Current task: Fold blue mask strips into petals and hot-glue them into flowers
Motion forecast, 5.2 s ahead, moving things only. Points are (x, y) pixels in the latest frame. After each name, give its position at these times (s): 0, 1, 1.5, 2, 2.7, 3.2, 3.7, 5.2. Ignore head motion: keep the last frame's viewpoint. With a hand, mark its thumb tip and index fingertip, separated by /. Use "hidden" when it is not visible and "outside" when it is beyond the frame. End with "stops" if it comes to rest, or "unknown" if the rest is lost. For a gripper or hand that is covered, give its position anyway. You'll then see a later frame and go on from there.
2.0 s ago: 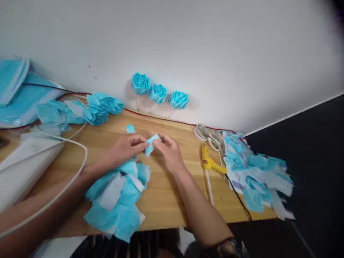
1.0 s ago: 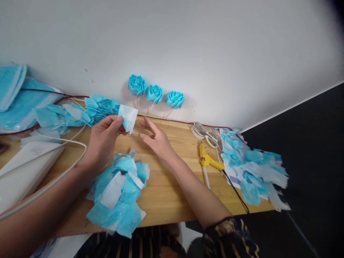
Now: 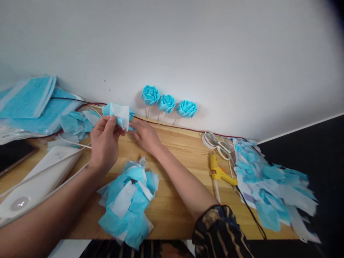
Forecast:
blue and white mask strip: (120, 116) (112, 115) (110, 110) (108, 109) (112, 111) (151, 144) (139, 155) (139, 155)
small folded blue petal: (132, 129) (124, 134) (119, 137) (119, 137) (159, 126) (166, 128) (155, 138) (108, 122)
left hand: (118, 117)/(117, 122) (109, 111)/(109, 117) (110, 111)/(109, 117) (107, 110)/(107, 117) (109, 113)/(109, 117) (148, 136)/(140, 149) (145, 131)/(145, 137) (105, 115)/(107, 122)
right hand: (128, 132)/(124, 126) (116, 140)/(113, 134) (154, 130)/(151, 125) (125, 133)/(125, 135) (165, 130)/(163, 126) (168, 127)/(168, 127) (158, 134)/(160, 120) (148, 137)/(137, 129)

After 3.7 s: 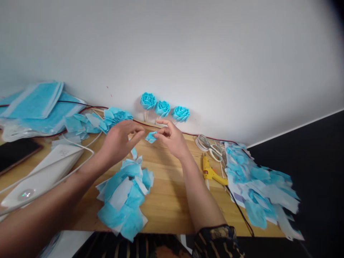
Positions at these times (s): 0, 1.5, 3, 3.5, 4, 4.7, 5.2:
small folded blue petal: (151, 137) (112, 122) (109, 120) (111, 121) (111, 121) (108, 121) (108, 120)
left hand: (143, 131)/(142, 136) (108, 117)/(110, 123) stops
right hand: (154, 134)/(156, 123) (146, 138)/(136, 131) (136, 134)/(122, 136) (126, 140)/(124, 139) (120, 140)/(118, 140) (128, 142)/(116, 140) (124, 143)/(120, 138)

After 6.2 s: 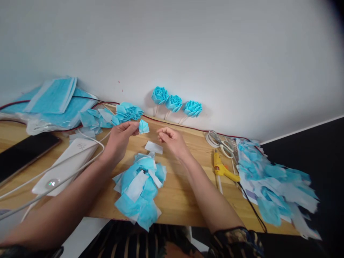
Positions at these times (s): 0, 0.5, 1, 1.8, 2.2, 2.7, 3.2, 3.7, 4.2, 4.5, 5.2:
blue and white mask strip: (154, 148) (154, 148) (154, 148) (154, 148) (154, 148) (154, 148) (154, 148) (154, 148) (154, 148) (155, 148) (163, 189)
small folded blue petal: (144, 127) (148, 126) (159, 132) (166, 131) (163, 131) (159, 132) (158, 134) (148, 129) stops
left hand: (138, 124)/(138, 130) (142, 122)/(141, 130) (156, 128)/(153, 135) (164, 136)/(162, 138) (163, 137)/(160, 140) (158, 137)/(154, 141) (156, 139)/(155, 142) (138, 133)/(139, 128) (144, 141)/(147, 140) (146, 148)/(150, 148) (149, 191)/(158, 193)
right hand: (159, 133)/(157, 133) (156, 136)/(154, 140) (182, 135)/(179, 137) (171, 132)/(168, 135) (168, 133)/(165, 135) (176, 128)/(170, 132) (163, 128)/(161, 131) (151, 124)/(150, 127) (170, 128)/(166, 127) (199, 138)/(194, 133) (145, 142)/(143, 143)

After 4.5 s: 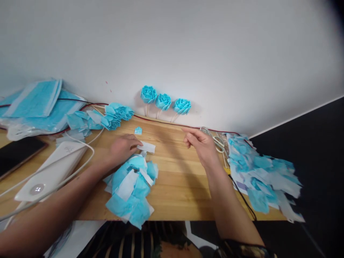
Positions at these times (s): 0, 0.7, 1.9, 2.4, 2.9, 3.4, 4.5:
blue and white mask strip: (146, 147) (152, 185) (151, 185) (151, 184) (150, 185) stops
left hand: (137, 147)/(142, 147) (138, 189)/(147, 190) (138, 184)/(144, 189) (138, 184)/(144, 188) (138, 185)/(143, 189) (138, 187)/(143, 190) (134, 187)/(140, 189)
right hand: (187, 134)/(182, 130) (136, 142)/(134, 143) (125, 132)/(121, 132) (122, 134)/(122, 134) (124, 133)/(124, 135) unknown

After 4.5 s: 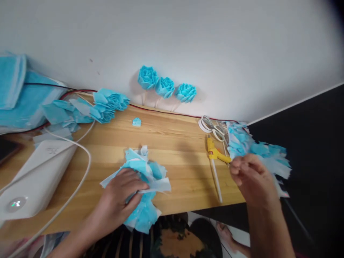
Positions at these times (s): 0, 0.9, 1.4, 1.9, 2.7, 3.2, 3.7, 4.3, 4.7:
blue and white mask strip: (156, 186) (139, 129) (141, 185) (168, 203) (160, 134) (179, 153) (180, 172) stops
left hand: (140, 188)/(148, 190) (134, 143)/(133, 147) (135, 191)/(133, 202) (155, 191)/(160, 194) (161, 140)/(155, 143) (175, 145)/(173, 143) (199, 186)/(194, 184) (195, 184)/(193, 191) (195, 198)/(186, 199)

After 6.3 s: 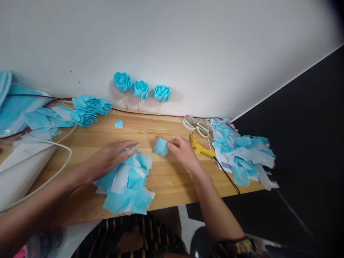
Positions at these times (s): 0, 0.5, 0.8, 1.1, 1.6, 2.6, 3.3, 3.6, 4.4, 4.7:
blue and white mask strip: (161, 147) (149, 135) (142, 129) (152, 125) (144, 124) (142, 129) (137, 130) (138, 130) (143, 130) (150, 122)
left hand: (134, 149)/(137, 142) (150, 129)/(151, 132) (144, 125)/(142, 128) (135, 119)/(137, 123) (143, 127)/(144, 120) (144, 128)/(145, 130) (144, 130)/(142, 136) (146, 131)/(144, 135) (144, 134)/(144, 123) (146, 128)/(148, 125)
right hand: (167, 144)/(167, 143) (157, 126)/(154, 119) (154, 124)/(149, 121) (155, 128)/(155, 127) (154, 131)/(148, 124) (156, 129)/(154, 118) (149, 136)/(146, 135) (150, 135)/(147, 134) (150, 136)/(152, 118) (153, 131)/(157, 116)

